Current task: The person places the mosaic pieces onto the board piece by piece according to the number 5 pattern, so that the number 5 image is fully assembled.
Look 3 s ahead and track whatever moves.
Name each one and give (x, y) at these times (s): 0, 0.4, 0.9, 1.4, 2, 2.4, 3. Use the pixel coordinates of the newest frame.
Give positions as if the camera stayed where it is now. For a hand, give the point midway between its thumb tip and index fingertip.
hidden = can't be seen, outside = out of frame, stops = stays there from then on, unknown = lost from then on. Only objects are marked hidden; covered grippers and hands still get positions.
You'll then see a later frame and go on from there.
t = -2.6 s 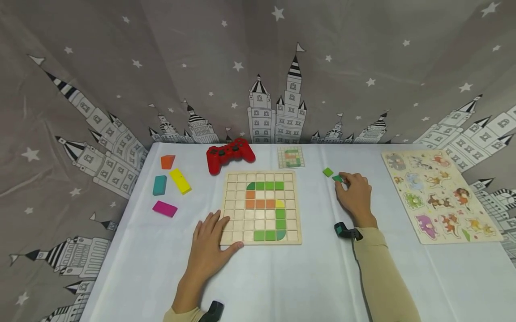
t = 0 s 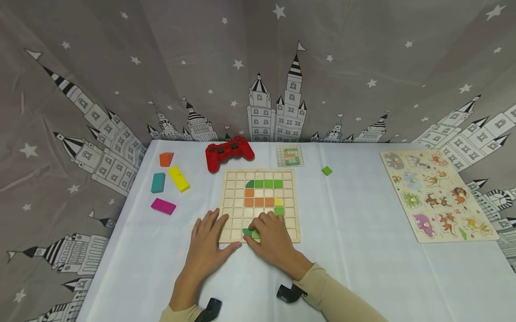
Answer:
right hand: (238, 232) (238, 232) (240, 232) (283, 198) (320, 176) (319, 173) unknown

